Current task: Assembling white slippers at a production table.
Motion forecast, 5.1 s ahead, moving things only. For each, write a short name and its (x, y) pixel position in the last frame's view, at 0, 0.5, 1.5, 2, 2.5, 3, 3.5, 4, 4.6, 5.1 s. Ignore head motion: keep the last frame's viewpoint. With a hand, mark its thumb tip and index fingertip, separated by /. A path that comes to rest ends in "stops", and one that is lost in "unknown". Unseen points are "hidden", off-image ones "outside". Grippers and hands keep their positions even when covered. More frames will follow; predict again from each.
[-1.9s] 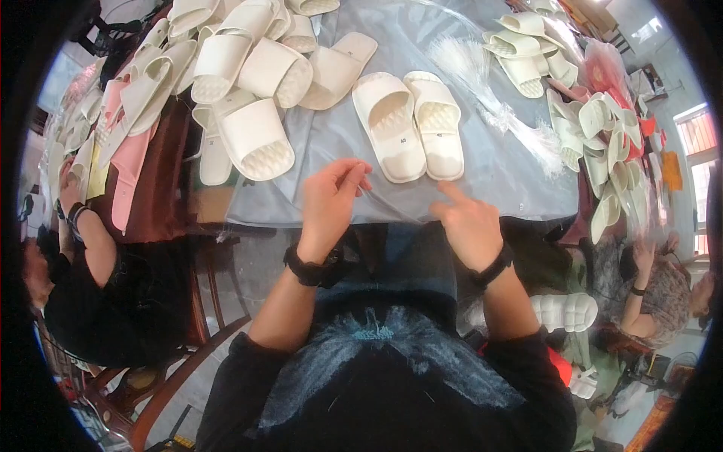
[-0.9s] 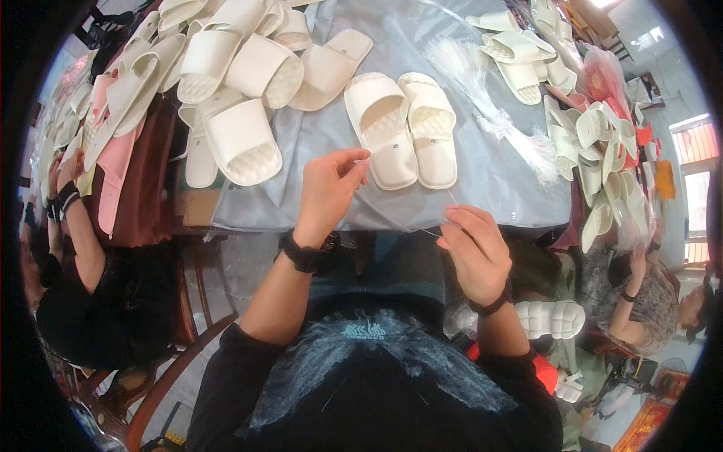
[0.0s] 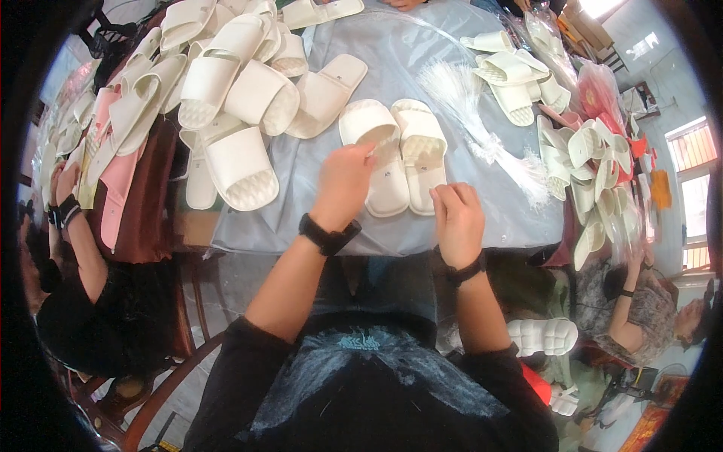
white slipper: (421, 154) (421, 154) (421, 154) (420, 139) (420, 134) (424, 136) (424, 134) (420, 162) stops
thin clear plastic tie: (403, 186) (389, 171) (389, 145) hidden hidden hidden hidden hidden (390, 79) (400, 96)
left hand: (374, 155)/(370, 146) (337, 141)/(337, 138) (358, 104)/(352, 100) (381, 104)/(363, 103) (373, 104)/(362, 100) (372, 103)/(371, 98) (376, 92)/(383, 87) (384, 83)/(389, 82) (386, 78)/(387, 72) (391, 89)/(392, 88)
right hand: (435, 194)/(439, 194) (442, 194)/(447, 190) (418, 191)/(423, 194) (409, 162)/(413, 164) (408, 160)/(408, 157) (407, 164)/(404, 162) (401, 162)/(399, 161) (414, 144)/(415, 133) (400, 79)/(396, 82) (411, 90)/(407, 86)

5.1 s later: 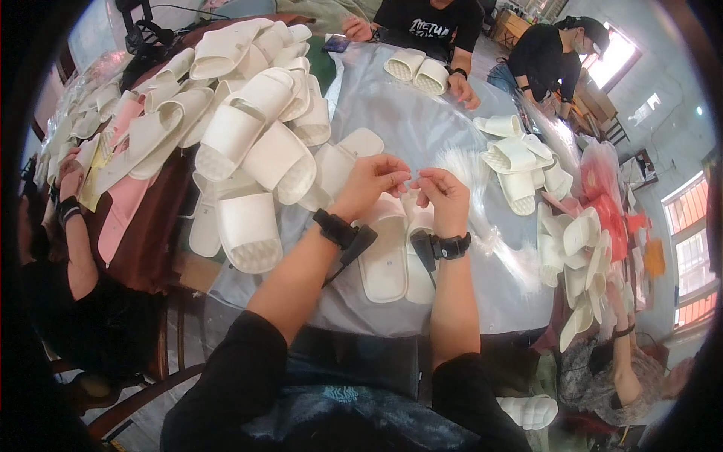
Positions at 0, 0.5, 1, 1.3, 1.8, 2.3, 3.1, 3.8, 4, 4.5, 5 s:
white slipper: (384, 247) (384, 247) (384, 247) (384, 247) (384, 247) (384, 247) (384, 247) (384, 247) (384, 247) (404, 241) hidden
white slipper: (420, 249) (420, 249) (420, 249) (420, 249) (420, 249) (420, 249) (420, 249) (420, 249) (425, 256) (451, 239) hidden
left hand: (404, 176)/(405, 175) (406, 189)/(408, 188) (406, 188)/(408, 188) (404, 189)/(407, 189) (402, 188)/(405, 190) (398, 189)/(402, 189) (399, 192)/(400, 193) (401, 180)/(406, 178) (394, 177)/(401, 182) (388, 150)/(394, 145) (362, 277)/(372, 265)
right hand: (423, 179)/(420, 175) (417, 182)/(415, 181) (418, 181)/(416, 180) (416, 183)/(413, 184) (413, 185)/(412, 186) (406, 188)/(407, 193) (405, 191)/(408, 195) (414, 180)/(416, 186) (408, 242)/(414, 232) (396, 246)/(415, 216) (628, 257)/(635, 246)

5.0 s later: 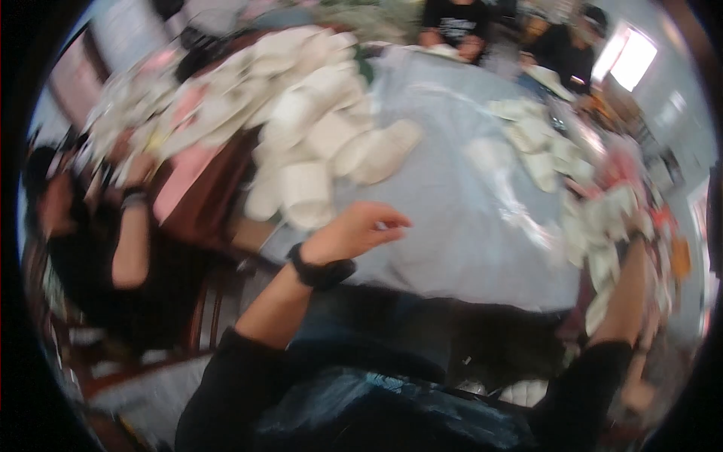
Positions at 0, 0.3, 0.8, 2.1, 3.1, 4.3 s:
white slipper: (305, 104) (305, 104) (300, 93) (449, 219) stops
white slipper: hidden hidden hidden (549, 260) (402, 223) (406, 215)
left hand: (395, 231)/(403, 222) (328, 244)/(333, 231) (303, 120)/(288, 91) (436, 210)/(454, 206) (392, 230)/(393, 192) (424, 271)/(432, 251)
right hand: (636, 230)/(642, 219) (571, 187)/(576, 172) (414, 205)/(411, 182) (606, 248)/(603, 241) (477, 248)/(486, 226) (553, 212)/(554, 212)

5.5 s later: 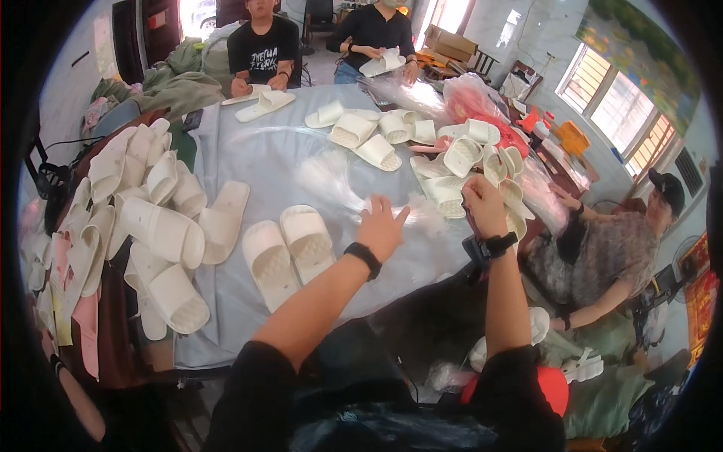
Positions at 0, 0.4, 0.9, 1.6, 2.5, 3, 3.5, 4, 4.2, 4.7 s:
thin clear plastic tie: (441, 203) (514, 183) (472, 233) (324, 313) (288, 256) (297, 227) (303, 276) (298, 254) (306, 231) (291, 227)
left hand: (400, 241)/(403, 210) (399, 239)/(393, 210) (397, 262)/(396, 219) (297, 332)/(294, 325) (277, 274)/(277, 272) (266, 277)/(268, 256) (305, 300)/(302, 285) (302, 276)/(297, 276) (303, 268)/(298, 270) (301, 260)/(297, 262)
right hand: (468, 190)/(469, 191) (545, 172)/(545, 172) (492, 236)/(491, 235) (353, 289)/(349, 286) (318, 251)/(306, 245) (338, 214)/(330, 209) (319, 276)/(310, 272) (319, 259)/(307, 254) (332, 217)/(323, 210) (289, 209)/(292, 207)

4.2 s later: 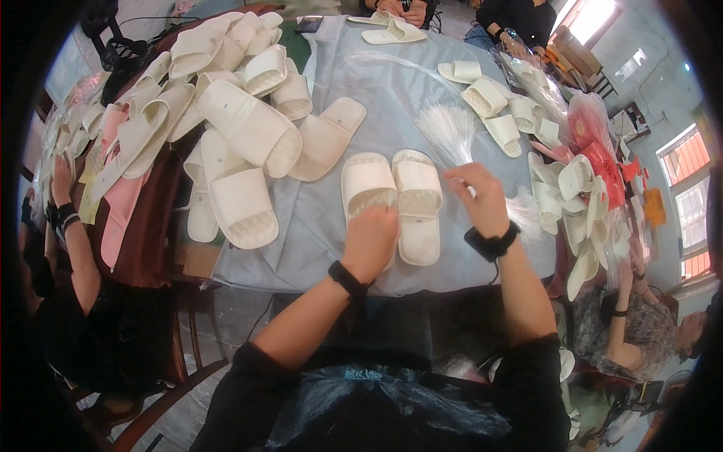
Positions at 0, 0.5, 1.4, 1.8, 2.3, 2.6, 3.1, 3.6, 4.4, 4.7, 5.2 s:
thin clear plastic tie: (418, 189) (396, 174) (356, 152) (359, 152) (357, 154) (358, 155) (360, 154) (360, 154) (365, 148) (377, 142) (402, 142)
left hand: (396, 224)/(390, 223) (395, 214)/(390, 214) (331, 151)/(322, 153) (340, 162)/(330, 149) (329, 162)/(322, 161) (333, 167)/(324, 157) (328, 167)/(324, 168) (328, 167)/(326, 169) (340, 160)/(337, 148) (344, 150)/(342, 145) (387, 134)/(385, 140)
right hand: (453, 187)/(446, 176) (400, 155)/(402, 153) (380, 158)/(380, 153) (381, 157)/(381, 154) (381, 155)/(382, 152) (384, 152)/(384, 150) (387, 148)/(387, 147) (388, 147)/(388, 147) (391, 140)/(388, 141) (402, 130)/(400, 128) (419, 137)/(417, 139)

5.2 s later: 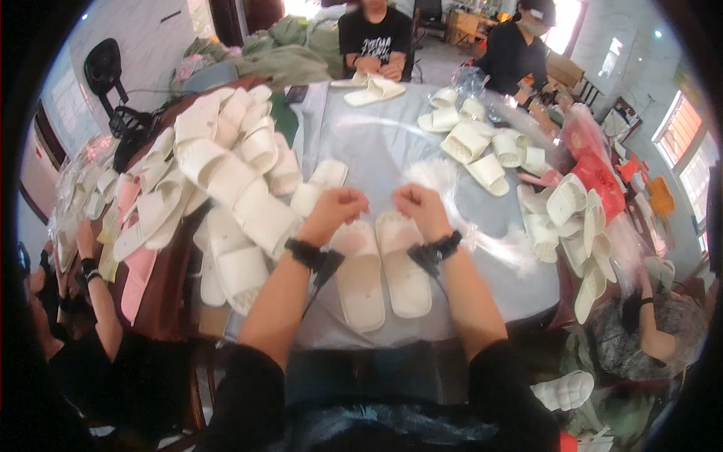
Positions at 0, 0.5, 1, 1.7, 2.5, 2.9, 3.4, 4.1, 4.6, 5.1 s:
thin clear plastic tie: (381, 207) (371, 220) (370, 222) (378, 220) stops
left hand: (365, 202)/(365, 208) (366, 223)/(369, 223) (366, 222)/(368, 224) (374, 221)/(376, 223) (373, 219)/(375, 221) (374, 220)/(376, 222) (375, 221)/(377, 221) stops
right hand: (396, 200)/(395, 201) (377, 218)/(378, 215) (376, 220)/(377, 216) (385, 219)/(386, 217) (388, 217)/(389, 211) (390, 217)/(391, 207) (387, 221)/(390, 215) stops

